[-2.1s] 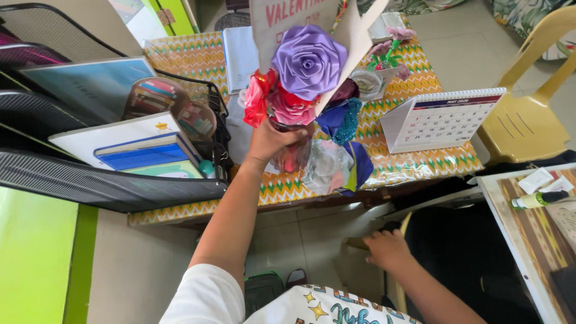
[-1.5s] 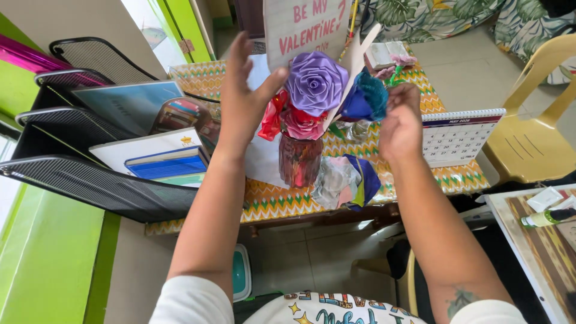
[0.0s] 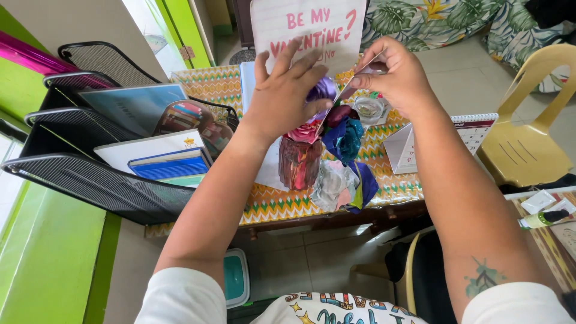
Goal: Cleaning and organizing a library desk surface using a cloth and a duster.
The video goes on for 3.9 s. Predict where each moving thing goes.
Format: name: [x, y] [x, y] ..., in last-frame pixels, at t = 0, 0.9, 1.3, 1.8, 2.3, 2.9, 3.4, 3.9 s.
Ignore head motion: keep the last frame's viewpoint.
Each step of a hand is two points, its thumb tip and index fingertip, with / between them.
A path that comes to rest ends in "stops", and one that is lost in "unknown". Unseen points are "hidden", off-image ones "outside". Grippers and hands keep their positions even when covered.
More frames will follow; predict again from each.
vase of ribbon roses with Valentine sign: [309, 115] [307, 115] [306, 117] [303, 110] [312, 120] [316, 122] [306, 138] [285, 78]
left hand: [328, 107]/[324, 57] [307, 137]/[321, 93] [314, 135]/[317, 92] [309, 123]/[315, 68] [294, 198]/[274, 173] [268, 239]/[256, 214] [273, 229]/[261, 202] [270, 238]/[259, 214]
right hand: [354, 80]/[366, 62] [358, 78]/[369, 62] [354, 77]/[365, 62] [376, 80]/[388, 56] [294, 177]/[325, 145] [300, 165]/[310, 138] [288, 182]/[288, 159] [262, 125]/[268, 97]

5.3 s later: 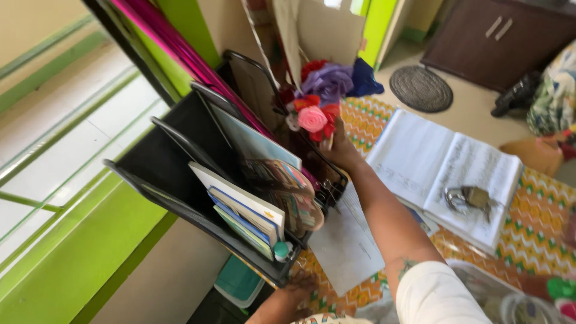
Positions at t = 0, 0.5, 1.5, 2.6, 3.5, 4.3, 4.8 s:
vase of ribbon roses with Valentine sign: [317, 97] [299, 89] stops
left hand: [308, 311]/[315, 291] [302, 298]/[311, 272] [320, 300]/[329, 270] outside outside outside outside
right hand: [320, 146]/[341, 115] [357, 252]/[367, 232] outside outside outside outside outside

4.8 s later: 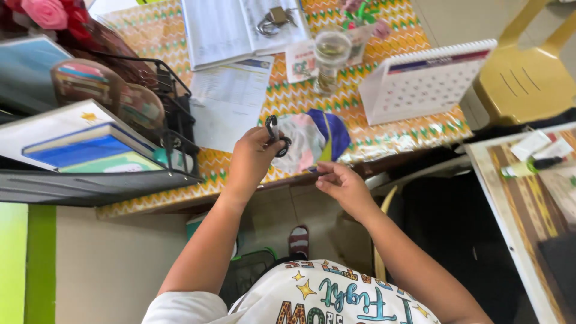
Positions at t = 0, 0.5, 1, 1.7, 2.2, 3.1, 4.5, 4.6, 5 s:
round blue and grey cloth: [311, 140] [311, 140] [311, 140] [311, 140] [311, 140] [311, 140] [327, 120] [328, 119] [290, 135]
black clip stand with round base: [277, 137] [288, 132] [294, 80] [343, 4] [342, 8] outside stops
left hand: [284, 147]/[282, 140] [286, 144]/[286, 137] [293, 130]/[269, 96] [297, 152]/[293, 126] [295, 153]/[289, 126] [292, 143]/[291, 120] [305, 143]/[299, 119] [309, 140]/[303, 117] [307, 155]/[302, 151]
right hand: [319, 184]/[320, 163] [292, 134]/[294, 117] [295, 77]/[297, 73] [343, 3]/outside outside [347, 18]/[349, 14] [314, 162]/[324, 126] [313, 153]/[324, 122] [295, 165]/[290, 145]

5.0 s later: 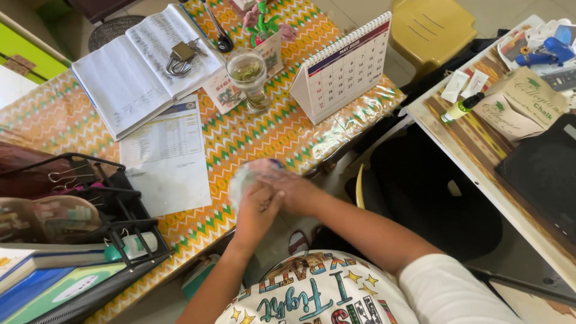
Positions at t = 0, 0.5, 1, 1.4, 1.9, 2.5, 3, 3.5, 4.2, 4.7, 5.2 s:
round blue and grey cloth: [255, 182] [398, 176] [506, 273] [521, 278] [533, 278] [528, 293] outside outside outside outside outside
left hand: [282, 195]/[275, 194] [334, 207]/[335, 188] [454, 283]/[456, 264] [471, 281]/[466, 261] [466, 247]/[458, 230] [532, 249]/[522, 225] outside outside outside outside outside
right hand: [274, 204]/[259, 187] [402, 184]/[409, 169] [524, 286]/[525, 268] [548, 296]/[542, 273] [557, 295]/[552, 276] [554, 313]/[549, 294] outside outside outside outside outside

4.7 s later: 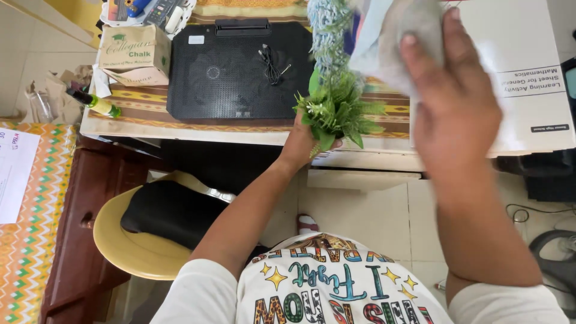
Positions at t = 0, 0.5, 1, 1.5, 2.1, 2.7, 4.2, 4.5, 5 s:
round blue and grey cloth: [396, 45] [343, 130] [374, 158] [306, 164] [203, 181] [61, 254] [45, 254] stops
small potted green plant: [335, 110] [324, 96] [336, 114] [237, 130] [44, 273] outside outside outside outside
left hand: [339, 142]/[321, 102] [344, 141]/[328, 105] [342, 148]/[329, 111] [267, 167]/[225, 127] [110, 267]/[47, 268] [13, 319]/outside outside outside outside
right hand: [412, 104]/[380, 80] [384, 145]/[362, 136] [384, 156]/[386, 140] [312, 164]/[306, 149] [207, 183]/[196, 169] [55, 254]/[46, 233] outside outside outside

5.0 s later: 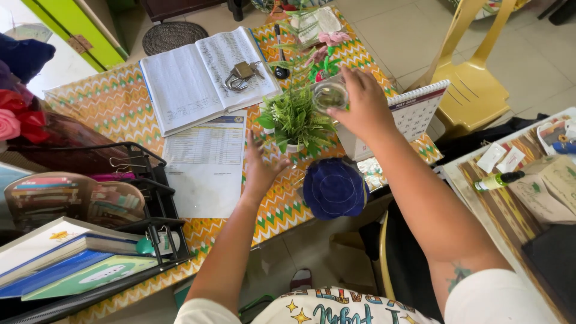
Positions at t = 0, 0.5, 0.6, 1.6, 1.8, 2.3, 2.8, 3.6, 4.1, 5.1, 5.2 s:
round blue and grey cloth: [335, 188] [328, 187] [323, 189] outside outside outside outside stops
left hand: [293, 164]/[249, 131] [318, 196]/[292, 174] [316, 197]/[304, 183] outside outside outside outside outside outside outside outside
right hand: [330, 116]/[345, 70] [323, 224]/[323, 190] [330, 216]/[323, 194] outside outside outside outside outside outside outside outside

